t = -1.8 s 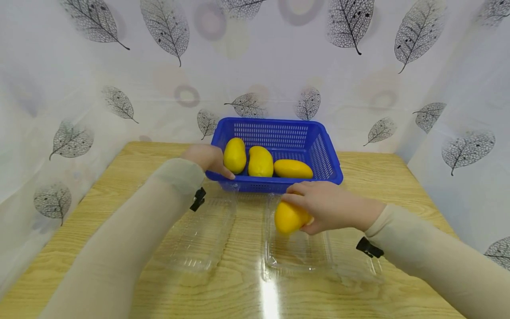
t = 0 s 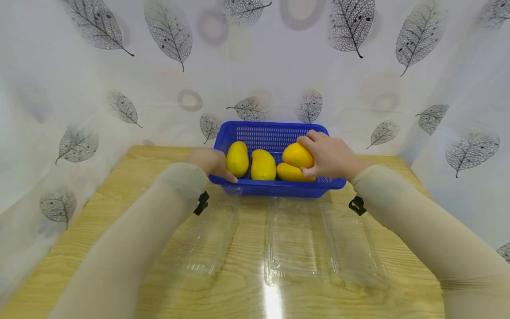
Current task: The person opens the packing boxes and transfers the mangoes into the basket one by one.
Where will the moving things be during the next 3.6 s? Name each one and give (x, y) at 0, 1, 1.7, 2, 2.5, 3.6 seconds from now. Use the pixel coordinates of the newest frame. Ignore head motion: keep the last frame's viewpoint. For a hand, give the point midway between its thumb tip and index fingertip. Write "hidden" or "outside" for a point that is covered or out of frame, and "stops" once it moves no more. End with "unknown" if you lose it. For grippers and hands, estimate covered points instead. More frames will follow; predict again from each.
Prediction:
yellow-orange mango: (299, 157) (300, 147) (299, 143) (298, 146) (300, 153) (296, 163)
right hand: (300, 158) (297, 150) (295, 142) (294, 145) (296, 152) (302, 156)

